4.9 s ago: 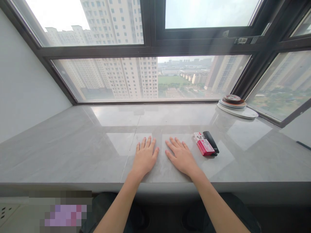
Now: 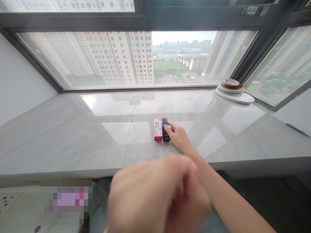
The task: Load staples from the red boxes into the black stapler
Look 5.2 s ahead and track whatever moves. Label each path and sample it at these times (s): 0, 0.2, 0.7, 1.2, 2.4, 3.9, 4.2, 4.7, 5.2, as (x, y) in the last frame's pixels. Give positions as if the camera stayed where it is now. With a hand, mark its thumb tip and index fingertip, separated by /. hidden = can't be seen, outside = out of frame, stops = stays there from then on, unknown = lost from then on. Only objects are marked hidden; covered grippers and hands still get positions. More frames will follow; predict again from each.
black stapler: (166, 129) (168, 129) (168, 129) (168, 129) (158, 132) (167, 132) (166, 133) stops
red staple box: (158, 137) (158, 137) (158, 137) (158, 137) (158, 137) (165, 142) (163, 143) (161, 143) (160, 143)
red staple box: (158, 132) (158, 133) (145, 126) (132, 136) (128, 138) stops
left hand: (173, 188)/(174, 180) (165, 133)/(158, 126) (149, 127)/(144, 122) (136, 134)/(131, 131) (163, 153)/(161, 139) (157, 148)/(156, 141) stops
right hand: (167, 126)/(167, 124) (169, 125)/(169, 123) (169, 125)/(170, 123) (169, 125)/(169, 123) (153, 134)/(153, 131) (168, 132)/(167, 132) (164, 133)/(162, 137) stops

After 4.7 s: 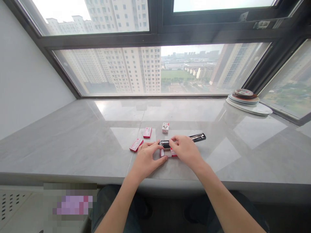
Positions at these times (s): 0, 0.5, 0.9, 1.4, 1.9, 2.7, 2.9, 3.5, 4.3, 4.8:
black stapler: (174, 143) (173, 143) (176, 141) (177, 141) (177, 141) (178, 141) (174, 140) (175, 139) (181, 141) (180, 141)
red staple box: (170, 153) (169, 153) (168, 153) (169, 153) (172, 152) (170, 152) (170, 152) (165, 155) (154, 143) hidden
red staple box: (147, 133) (147, 133) (147, 133) (147, 133) (147, 133) (147, 133) (147, 133) (147, 133) (148, 130) (157, 129)
left hand: (167, 157)/(165, 149) (166, 157)/(165, 149) (166, 157)/(165, 148) (166, 157)/(165, 150) (162, 148)/(160, 156) (173, 156)/(169, 145) (172, 156)/(169, 146) (166, 157)/(164, 153) (157, 144)/(153, 130) (170, 140)/(167, 131)
right hand: (170, 141)/(171, 144) (171, 141)/(169, 146) (164, 142)/(165, 142) (172, 154)/(170, 156) (183, 155)/(184, 157) (195, 138)/(192, 136) (185, 135)/(183, 131) (175, 139)/(179, 138) (181, 140)/(183, 139) (179, 138)/(181, 146)

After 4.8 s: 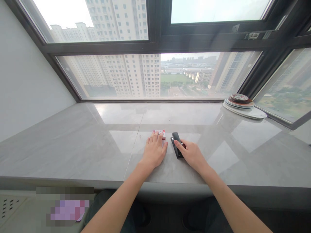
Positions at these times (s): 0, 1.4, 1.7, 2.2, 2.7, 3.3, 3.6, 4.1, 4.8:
black stapler: (177, 145) (127, 140) stops
red staple box: (155, 133) (116, 135) stops
small white patterned box: (162, 134) (121, 135) stops
left hand: (167, 143)/(164, 135) (161, 148)/(162, 139) (164, 149)/(163, 139) stops
right hand: (176, 142)/(178, 149) (175, 151)/(174, 138) (173, 151)/(173, 140) stops

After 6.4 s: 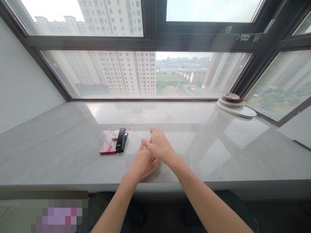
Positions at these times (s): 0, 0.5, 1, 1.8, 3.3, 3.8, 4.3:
black stapler: (121, 140) (128, 132) (156, 141) (168, 139) stops
red staple box: (112, 147) (112, 147) (112, 147) (112, 147) (167, 153) stops
left hand: (160, 154)/(162, 141) (159, 160)/(165, 158) (154, 150)/(158, 146) (152, 149)/(156, 143) (161, 157)/(162, 147) (162, 157)/(163, 144) (161, 157)/(163, 143)
right hand: (146, 139)/(151, 127) (129, 137)/(128, 129) (158, 142)/(152, 135) (189, 131)/(185, 131) (174, 149)/(179, 155) (168, 152)/(168, 155) (173, 150)/(173, 151)

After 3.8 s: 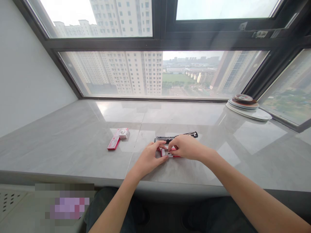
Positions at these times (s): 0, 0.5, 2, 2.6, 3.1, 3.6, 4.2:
black stapler: (172, 138) (172, 138) (174, 144) (174, 144) (174, 145) (165, 143) (183, 146)
left hand: (167, 157)/(169, 144) (167, 156)/(168, 143) (163, 150)/(161, 147) (164, 150)/(161, 146) (163, 150)/(161, 146) (164, 149)/(161, 145) (157, 149)/(164, 140)
right hand: (174, 152)/(174, 154) (179, 150)/(179, 152) (167, 144)/(166, 143) (167, 148)/(167, 148) (195, 137)/(190, 135) (164, 146)/(166, 144) (181, 138)/(181, 141)

